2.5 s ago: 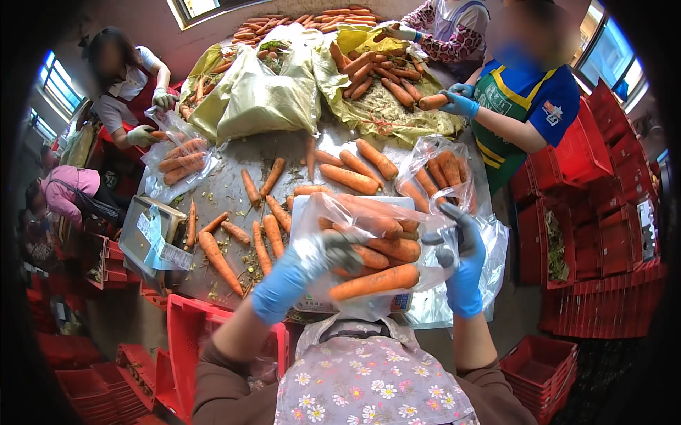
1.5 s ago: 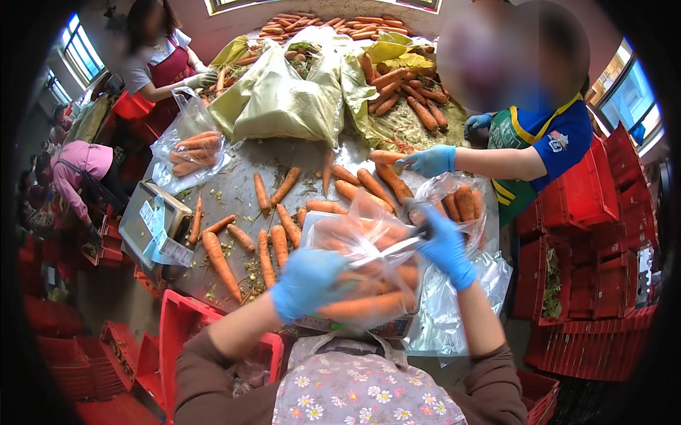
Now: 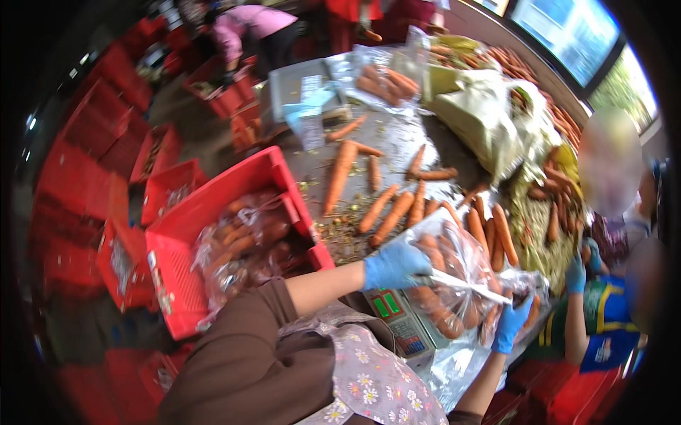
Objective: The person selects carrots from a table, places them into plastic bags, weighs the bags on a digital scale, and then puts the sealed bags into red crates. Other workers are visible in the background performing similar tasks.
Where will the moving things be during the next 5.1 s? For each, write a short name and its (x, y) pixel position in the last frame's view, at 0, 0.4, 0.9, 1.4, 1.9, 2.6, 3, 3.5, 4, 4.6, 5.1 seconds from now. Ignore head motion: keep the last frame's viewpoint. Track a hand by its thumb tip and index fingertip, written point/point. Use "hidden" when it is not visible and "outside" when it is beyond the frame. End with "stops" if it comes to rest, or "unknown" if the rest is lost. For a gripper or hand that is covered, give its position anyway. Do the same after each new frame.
clear plastic bag full of carrots: (452, 278) (422, 272) (347, 290) (185, 277) (208, 267) (221, 262) (234, 267) (247, 265) (263, 249) stops
left hand: (432, 289)/(429, 282) (464, 346)/(455, 335) (333, 287)/(330, 270) (229, 288)/(230, 290) (264, 231)/(264, 234) (289, 268)/(287, 259) (288, 267)/(286, 257) (280, 272)/(278, 256) (277, 266)/(273, 248) (352, 204)/(340, 201) (372, 230)/(362, 227)
right hand: (506, 298)/(515, 284) (458, 299)/(461, 294) (438, 268)/(438, 265) (267, 269)/(273, 270) (283, 282)/(278, 272) (216, 307)/(221, 312) (229, 342)/(237, 349) (332, 372)/(340, 374) (404, 336)/(410, 329) (495, 319)/(504, 324) (540, 293)/(538, 287)

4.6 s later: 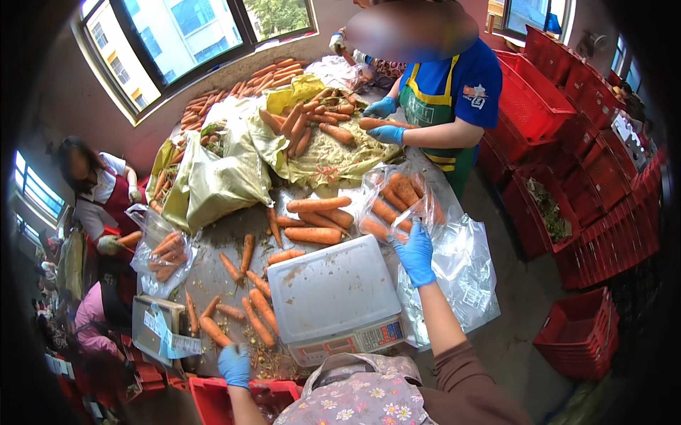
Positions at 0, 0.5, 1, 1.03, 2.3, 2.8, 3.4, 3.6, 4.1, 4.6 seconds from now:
clear plastic bag partly filled with carrots: (399, 204) (396, 205) (388, 207) (388, 206) (296, 331) (326, 320) (315, 291) (311, 295) (308, 298) (283, 317)
left hand: (243, 347)/(240, 353) (269, 339)/(266, 344) (276, 347)/(271, 350) (276, 348)/(272, 351) (225, 322)/(232, 312) (259, 326)/(267, 307) (235, 311)/(238, 287) (232, 334)/(226, 296) (252, 325)/(241, 303) (228, 381)/(206, 356)
right hand: (397, 239)/(408, 227) (390, 177)/(384, 178) (385, 163)/(381, 165) (393, 155)/(389, 158) (437, 222)/(411, 235) (426, 261)/(416, 262) (423, 265)/(411, 246) (432, 263)/(422, 239) (410, 286)/(416, 261) (441, 304)/(463, 256)

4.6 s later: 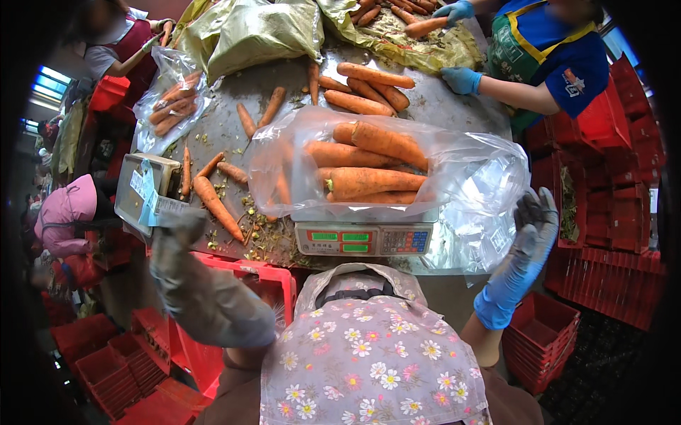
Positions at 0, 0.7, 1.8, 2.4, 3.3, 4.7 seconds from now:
clear plastic bag partly filled with carrots: (364, 165) (371, 165) (373, 135) (359, 163) stops
thick blunt carrot: (359, 103) (359, 103) (235, 75) (365, 200) (350, 221) (292, 232)
left hand: (229, 272)/(197, 219) (324, 124)/(323, 125) (244, 84)/(245, 86) (285, 218)/(285, 223) (270, 211)/(268, 210) (263, 252)/(270, 254)
right hand: (526, 228)/(543, 189) (467, 179)/(459, 178) (460, 170)/(480, 138) (372, 203)/(384, 182) (344, 216)/(358, 180) (317, 216)/(308, 188)

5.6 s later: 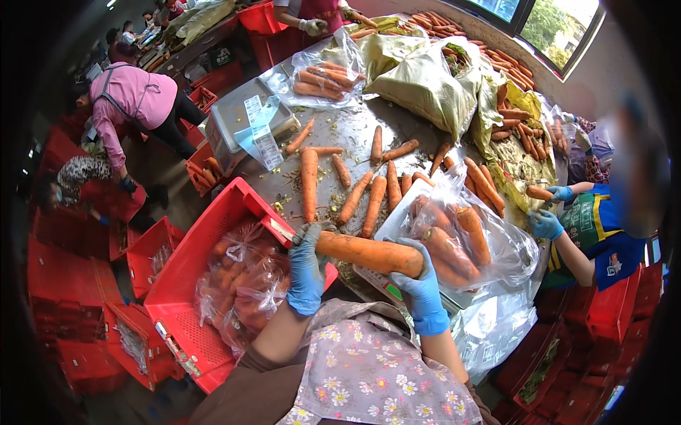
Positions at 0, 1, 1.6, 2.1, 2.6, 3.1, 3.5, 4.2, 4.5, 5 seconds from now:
clear plastic bag partly filled with carrots: (452, 239) (452, 239) (452, 239) (452, 239) (448, 240) (445, 246) (448, 242) (467, 226) (464, 230) (463, 234)
thick blunt carrot: (367, 253) (370, 242) (508, 240) (467, 250) (454, 241) stops
large tapered carrot: (310, 183) (310, 183) (310, 183) (310, 183) (310, 183) (310, 183) (310, 183) (310, 183) (306, 177) (322, 173)
small knife: (283, 231) hidden (276, 231) (337, 226) (336, 231) (334, 214) hidden hidden hidden (307, 185)
left hand: (316, 229)/(320, 227) (362, 235)/(358, 227) (294, 228)/(299, 237) (336, 226)/(340, 232) (328, 231)/(337, 236) (335, 219)/(340, 215) (354, 204)/(353, 204) (353, 214)/(348, 212) (310, 202)/(291, 197) (328, 203)/(325, 193)
right hand: (392, 277)/(402, 244) (384, 274)/(376, 259) (473, 273)/(484, 245) (480, 279)/(492, 258) (478, 269)/(494, 253) (502, 290)/(511, 289) (508, 272)/(510, 267) (541, 297)/(541, 269) (540, 299)/(544, 270) (538, 303)/(537, 280)

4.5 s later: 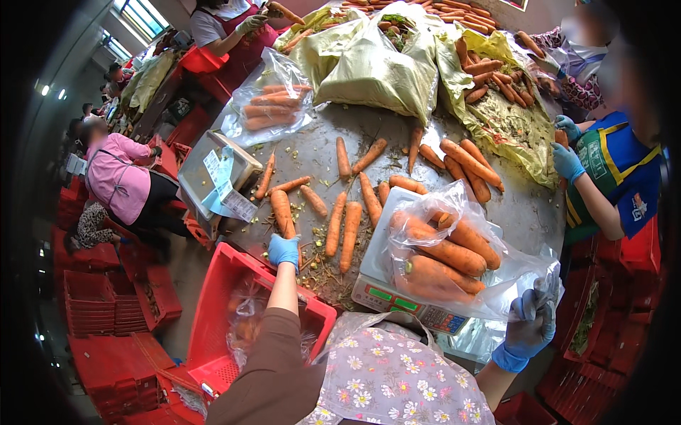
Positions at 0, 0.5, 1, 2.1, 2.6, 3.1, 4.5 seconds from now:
clear plastic bag partly filled with carrots: (445, 253) (445, 257) (450, 261) (461, 269) (449, 260) (452, 256) (451, 254)
large tapered carrot: (284, 218) (290, 218) (312, 201) (453, 271) stops
small knife: hidden (283, 232) hidden hidden hidden hidden (456, 239)
slender carrot: (335, 223) (335, 223) (335, 223) (335, 223) (335, 223) (335, 211) (470, 238)
left hand: (297, 239)/(278, 239) (308, 244)/(303, 233) (344, 250)/(341, 222) (427, 257)/(433, 230) (315, 200)/(317, 205) (343, 235)/(332, 234) (442, 236)/(453, 229)
right hand: (549, 310)/(552, 269) (547, 314)/(545, 285) (544, 309)/(543, 274) (526, 318)/(560, 295) (536, 333)/(557, 309) (538, 329)/(556, 313) (534, 369)/(544, 357)

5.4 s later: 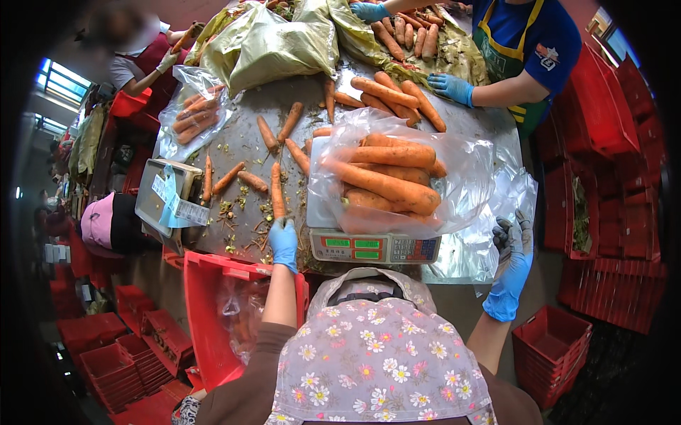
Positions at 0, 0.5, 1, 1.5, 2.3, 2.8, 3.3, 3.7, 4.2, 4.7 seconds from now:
clear plastic bag partly filled with carrots: (388, 178) (390, 177) (389, 176) (378, 179) (370, 136) (378, 145) (379, 151) (384, 150) (378, 160) (372, 160)
thick blunt carrot: (399, 174) (399, 174) (399, 174) (399, 174) (379, 141) (386, 141) (387, 144) (389, 133) (391, 144) (377, 154)
large tapered carrot: (385, 186) (385, 186) (385, 186) (385, 186) (373, 148) (379, 151) (381, 157) (383, 147) (383, 160) (369, 169)
slender carrot: (388, 155) (398, 153) (398, 159) (277, 152) (282, 191) stops
long narrow carrot: (384, 92) (384, 92) (384, 92) (384, 92) (387, 93) (375, 85) (366, 69) (366, 69) (366, 69) hidden
pointed medium carrot: (392, 87) (392, 87) (392, 87) (392, 87) (392, 87) (392, 87) (392, 87) (404, 96) (359, 85) (258, 136)
left hand: (290, 220)/(289, 219) (375, 163)/(377, 156) (366, 168)/(361, 155) (279, 183)/(286, 181) (364, 100)/(371, 86) (356, 95)/(357, 90) (366, 115)/(366, 114) (388, 83)/(389, 82) (344, 91)/(340, 91) (224, 165)/(248, 163)
right hand: (515, 228)/(519, 211) (500, 205)/(503, 186) (504, 203)/(505, 184) (472, 189)/(477, 177) (503, 140)/(494, 142) (500, 147)/(494, 149) (501, 162)/(496, 163) (494, 148)/(489, 155) (490, 167)/(483, 165) (468, 190)/(501, 168)

